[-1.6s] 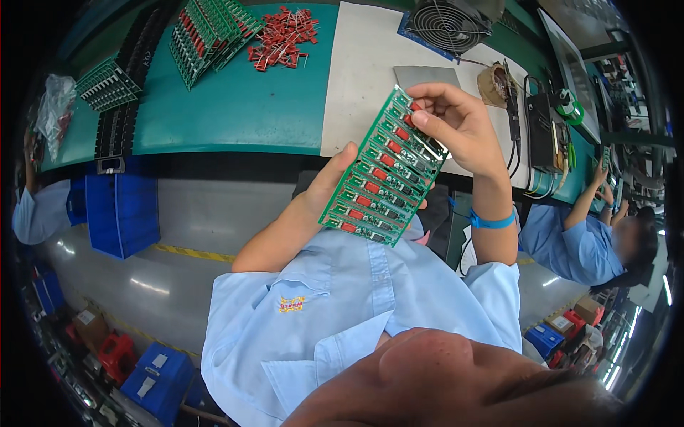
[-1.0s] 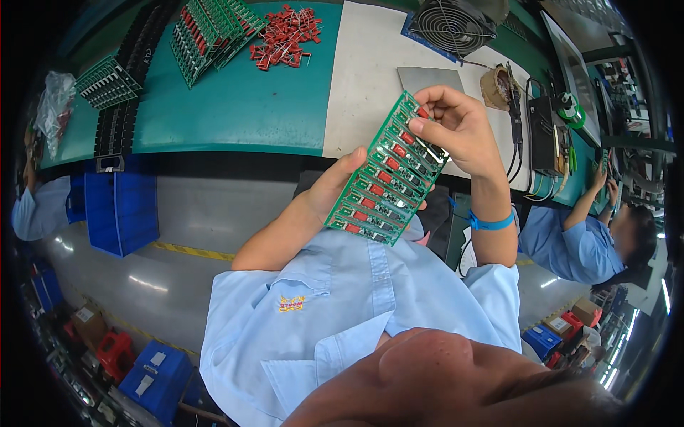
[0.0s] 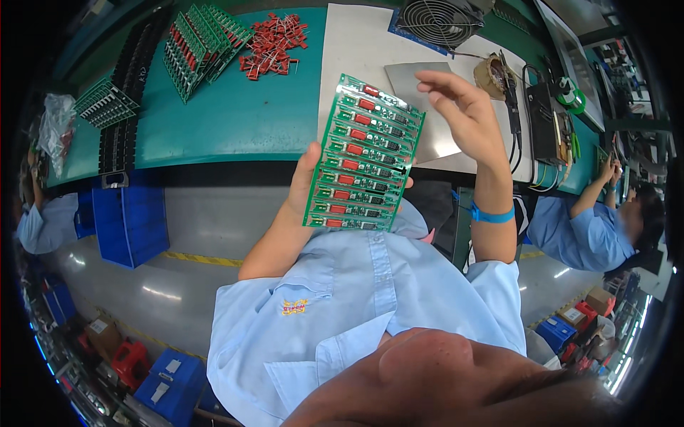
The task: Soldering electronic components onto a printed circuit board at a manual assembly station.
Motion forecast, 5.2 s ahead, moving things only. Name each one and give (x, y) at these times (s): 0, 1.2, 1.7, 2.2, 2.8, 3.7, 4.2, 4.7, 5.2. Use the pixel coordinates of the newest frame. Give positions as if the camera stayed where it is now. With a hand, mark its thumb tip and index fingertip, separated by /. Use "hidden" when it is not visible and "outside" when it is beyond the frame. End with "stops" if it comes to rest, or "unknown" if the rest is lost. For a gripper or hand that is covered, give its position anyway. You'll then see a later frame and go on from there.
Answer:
green circuit board panel: (364, 156) (339, 129) (352, 126) (361, 133) (373, 139) (371, 99) (428, 120) (404, 140) (396, 138)
grey and orange backing plate: (430, 112) (433, 111) (435, 112) (395, 121) (408, 128) (442, 111) (432, 155) (401, 180) (395, 175)
left hand: (314, 139)/(384, 126) (290, 123)/(346, 92) (308, 131)/(358, 96) (345, 138)/(377, 106) (361, 156)/(389, 108) (391, 141)/(373, 101) (358, 97)/(395, 88) (351, 119)/(371, 110) (366, 145)/(373, 101)
right hand: (422, 99)/(414, 80) (423, 119)/(461, 76) (433, 118)/(451, 70) (392, 141)/(416, 81) (404, 149)/(419, 82) (435, 136)/(489, 87) (453, 145)/(455, 141) (417, 168)/(416, 159) (393, 200)/(403, 171)

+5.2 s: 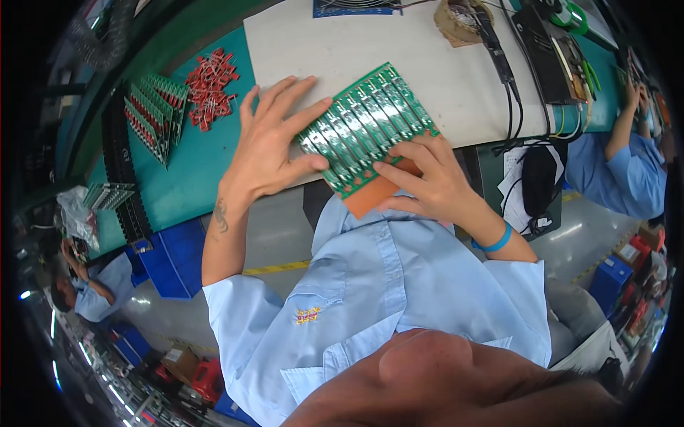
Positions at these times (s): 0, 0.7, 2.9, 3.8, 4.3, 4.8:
green circuit board panel: (367, 130) (363, 100) (361, 108) stops
grey and orange backing plate: (370, 176) (361, 137) stops
black soldering gun: (496, 53) (496, 53) (475, 114) (475, 114) (474, 114) (505, 69)
left hand: (331, 154)/(326, 101) (388, 105)/(381, 53) (396, 99)/(388, 63) unknown
right hand: (382, 199)/(382, 167) (497, 65)/(474, 45) (459, 149)/(460, 111) (459, 148)/(460, 112) (459, 149)/(459, 112) (483, 93)/(500, 64)

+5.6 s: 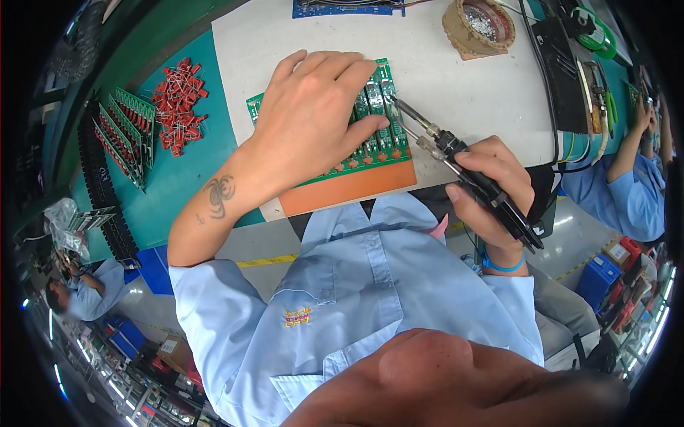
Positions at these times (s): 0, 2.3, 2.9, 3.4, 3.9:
black soldering gun: (468, 165) hidden (474, 161) (463, 163) (455, 160)
left hand: (374, 114)/(372, 71) (372, 112)/(367, 78) (372, 112)/(367, 78) (366, 113)/(363, 73) (356, 116)/(356, 79)

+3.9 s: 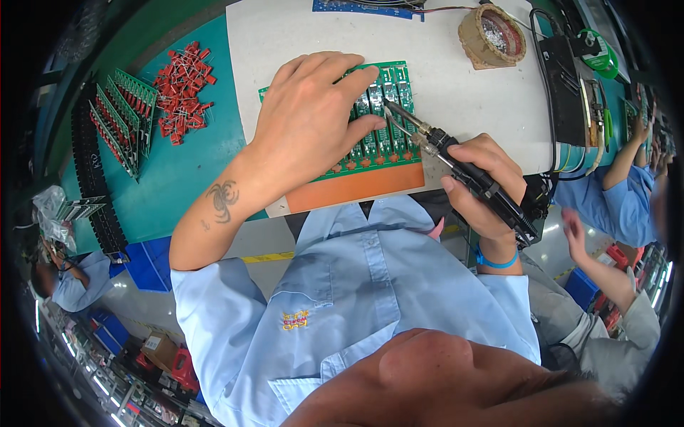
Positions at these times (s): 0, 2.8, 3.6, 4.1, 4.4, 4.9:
black soldering gun: (463, 164) (463, 162) (478, 166) (453, 166) stops
left hand: (367, 115)/(371, 78) (369, 113)/(371, 78) (361, 110)/(364, 70) (351, 110)/(354, 77) stops
right hand: (444, 187)/(447, 152) (448, 186)/(449, 152) (461, 192)/(484, 154) (435, 186)/(438, 152) stops

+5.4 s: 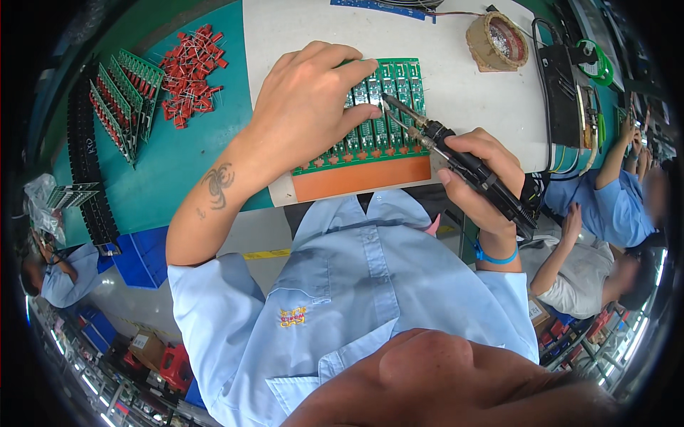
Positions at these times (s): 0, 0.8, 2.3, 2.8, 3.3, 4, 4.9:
black soldering gun: (463, 159) (463, 159) (451, 157) (452, 157) (453, 157) (536, 129) (441, 156)
left hand: (363, 104)/(368, 71) (364, 104)/(369, 70) (349, 107)/(354, 72) (350, 108)/(353, 74) (351, 107)/(354, 73) (350, 104)/(348, 75) (335, 106)/(333, 79)

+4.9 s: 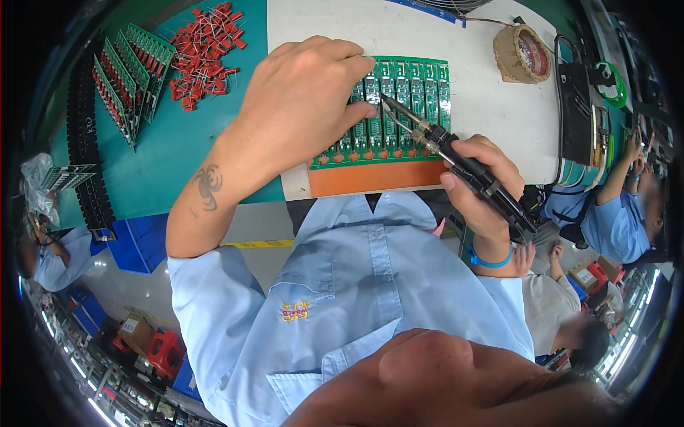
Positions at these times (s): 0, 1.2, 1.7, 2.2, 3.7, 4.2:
black soldering gun: (461, 161) hidden (468, 159) (493, 154) (520, 138) (488, 161)

